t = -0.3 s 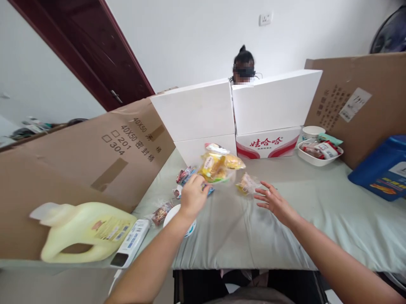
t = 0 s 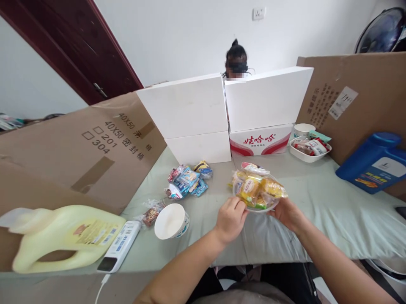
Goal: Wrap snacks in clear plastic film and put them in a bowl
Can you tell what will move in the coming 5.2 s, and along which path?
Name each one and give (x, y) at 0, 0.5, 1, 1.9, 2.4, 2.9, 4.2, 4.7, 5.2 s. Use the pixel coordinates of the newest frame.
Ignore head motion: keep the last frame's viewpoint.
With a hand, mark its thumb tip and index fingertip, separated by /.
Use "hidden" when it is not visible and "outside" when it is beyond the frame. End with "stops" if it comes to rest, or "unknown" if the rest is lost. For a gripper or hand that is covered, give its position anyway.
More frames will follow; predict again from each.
clear plastic bowl: (257, 198) (282, 206) (264, 203) (230, 177) (237, 182) hidden (246, 186) (263, 178) (258, 173)
small yellow cake packet: (273, 188) (300, 203) (276, 201) (223, 180) (233, 188) (213, 196) (207, 210) stops
red and white snack packet: (255, 170) (280, 176) (259, 178) (241, 175) (232, 174) (217, 177) (206, 191) stops
green and cream cracker packet: (260, 204) (281, 212) (263, 213) hidden hidden hidden (246, 200) (200, 165) (194, 161)
pale snack in loose clear film: (240, 181) (240, 180) (182, 169) (176, 177) stops
long yellow cake packet in film: (246, 186) (268, 196) (249, 199) (209, 196) (221, 202) (203, 211) (192, 212) stops
left hand: (245, 210)/(246, 211) (247, 190)/(247, 178) (185, 173)/(183, 159) (235, 190)/(228, 161) (241, 198)/(234, 169) (222, 201)/(221, 173) (256, 193)/(251, 185) (208, 156)/(203, 156) (202, 158)/(190, 154)
right hand: (277, 192)/(265, 190) (303, 200)/(290, 193) (280, 201)/(272, 192) (234, 178)/(241, 166) (243, 184)/(248, 170) unknown

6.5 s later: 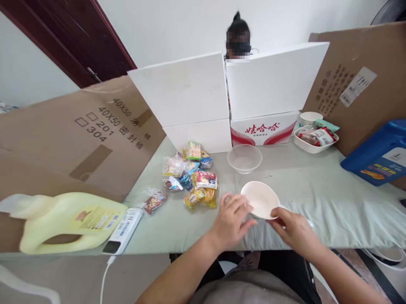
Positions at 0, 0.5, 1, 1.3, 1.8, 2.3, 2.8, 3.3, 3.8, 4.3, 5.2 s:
white paper cup with teal print: (261, 201) (283, 157) stops
white pen-shaped cutter: (285, 209) (285, 209) (288, 209) (291, 212) (291, 212) (291, 212) (279, 204) (291, 204) (301, 201) stops
small yellow cake packet: (210, 198) (219, 202) (225, 204) (222, 212) (216, 215) (239, 201) (245, 203) (247, 202) (245, 205) (256, 204) (251, 209)
red and white snack packet: (206, 180) (203, 183) (212, 190) (208, 195) (207, 195) (199, 201) stops
clear plastic film sheet: hidden hidden (227, 202) (223, 209) (216, 212) (239, 198) (246, 200) (247, 200) (231, 205) (254, 205) (246, 208)
left hand: (251, 213)/(250, 205) (206, 193)/(206, 181) (214, 199)/(215, 187) (212, 205)/(213, 193) (207, 203)/(212, 192) (226, 209)/(233, 198) (246, 212)/(247, 205) (241, 206)/(241, 202) (221, 208)/(217, 206) (244, 210)/(243, 196) (250, 222)/(246, 197)
right hand: (272, 217)/(272, 215) (282, 174)/(284, 161) (285, 214)/(281, 206) (241, 216)/(243, 190) (218, 235)/(213, 219) (247, 211)/(237, 206) (277, 205)/(272, 200) (293, 207)/(286, 205) (254, 210)/(250, 201) (284, 207)/(278, 204) (259, 211)/(252, 198)

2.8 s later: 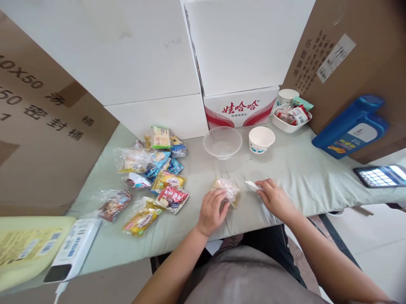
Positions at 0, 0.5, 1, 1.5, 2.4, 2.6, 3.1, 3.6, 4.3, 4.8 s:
white pen-shaped cutter: (261, 190) (272, 189) (288, 190) stops
small yellow cake packet: (226, 193) (229, 192) (226, 194) (237, 192) (233, 197) (242, 174) (224, 147) stops
clear plastic film sheet: (227, 189) (229, 189) (212, 197) (236, 193) (227, 197) (238, 201) (242, 201) (232, 206) (230, 201) (227, 199)
left hand: (227, 202)/(229, 194) (222, 197)/(222, 192) (201, 202)/(195, 200) (225, 201)/(224, 186) (232, 210)/(227, 186) (232, 213)/(225, 189) (233, 213)/(227, 194) (219, 228)/(219, 209) (197, 211)/(196, 212) (197, 199)/(194, 194)
right hand: (259, 190)/(254, 185) (273, 189)/(266, 187) (236, 199)/(231, 190) (265, 192)/(259, 190) (241, 199)/(233, 187) (244, 179)/(239, 168) (218, 176)/(212, 171) (239, 202)/(241, 177) (265, 213)/(260, 206) (260, 191)/(259, 182)

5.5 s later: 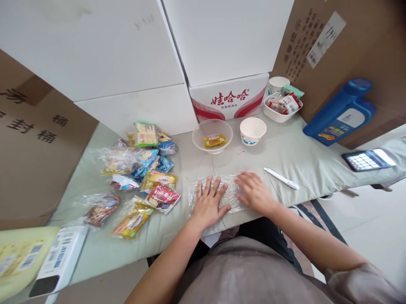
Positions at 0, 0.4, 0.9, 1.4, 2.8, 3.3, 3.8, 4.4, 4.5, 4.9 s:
clear plastic film sheet: (225, 194) (227, 194) (227, 196) (230, 190) (238, 200) (230, 194) (218, 188) (222, 190) stops
left hand: (228, 205)/(227, 185) (216, 206)/(207, 185) (195, 220)/(201, 219) (196, 190)/(198, 187) (235, 208)/(237, 202) (235, 226)/(244, 213) (230, 218)/(230, 199) (218, 196)/(219, 193) (218, 196)/(219, 195) (224, 199)/(226, 189)
right hand: (240, 193)/(237, 179) (245, 203)/(247, 178) (265, 217)/(259, 209) (264, 185)/(261, 184) (274, 217)/(264, 212) (255, 205)/(247, 207) (217, 181)/(212, 174) (217, 177)/(220, 173) (224, 171)/(226, 167) (234, 229)/(226, 205)

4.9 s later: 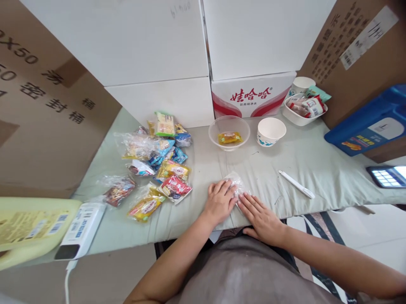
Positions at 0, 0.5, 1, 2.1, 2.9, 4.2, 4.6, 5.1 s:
white pen-shaped cutter: (296, 184) (296, 184) (296, 184) (296, 184) (296, 184) (268, 188) (255, 200) (293, 188)
red and white snack packet: (175, 189) (175, 189) (175, 189) (175, 189) (175, 189) (235, 198) stops
clear plastic film sheet: (235, 187) (242, 204) (239, 193) (241, 192) hidden hidden hidden hidden
left hand: (235, 197)/(237, 187) (239, 206)/(243, 198) (229, 199)/(237, 183) (235, 198)/(233, 192) (232, 198)/(235, 193) (231, 212)/(236, 206) (231, 212)/(229, 200) (218, 195)/(218, 194)
right hand: (242, 228)/(237, 204) (251, 226)/(244, 223) (242, 185)/(241, 186) (249, 192)/(243, 191) (263, 139)/(261, 137) (270, 192)/(262, 186) (257, 198)/(248, 194) (258, 202)/(252, 198)

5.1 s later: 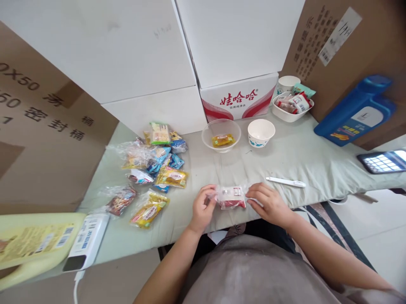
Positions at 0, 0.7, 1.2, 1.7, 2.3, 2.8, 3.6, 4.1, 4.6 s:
red and white snack packet: (232, 198) (229, 196) (227, 197) (230, 197) (220, 135) stops
clear plastic film sheet: (230, 195) (225, 190) (218, 202) (229, 205) (223, 198) (233, 197) (239, 202) (226, 194) (225, 199)
left hand: (214, 195)/(215, 193) (215, 195)/(215, 184) (220, 228)/(223, 227) (225, 207)/(225, 190) (219, 143)/(209, 129) (222, 202)/(223, 190) (220, 227)/(221, 225) (211, 195)/(213, 185) (223, 190)/(216, 173)
right hand: (252, 198)/(246, 194) (239, 194)/(233, 187) (239, 204)/(230, 201) (242, 208)/(241, 183) (242, 203)/(241, 186) (245, 208)/(243, 188) (255, 196)/(258, 181) (243, 199)/(242, 197) (225, 191)/(227, 168)

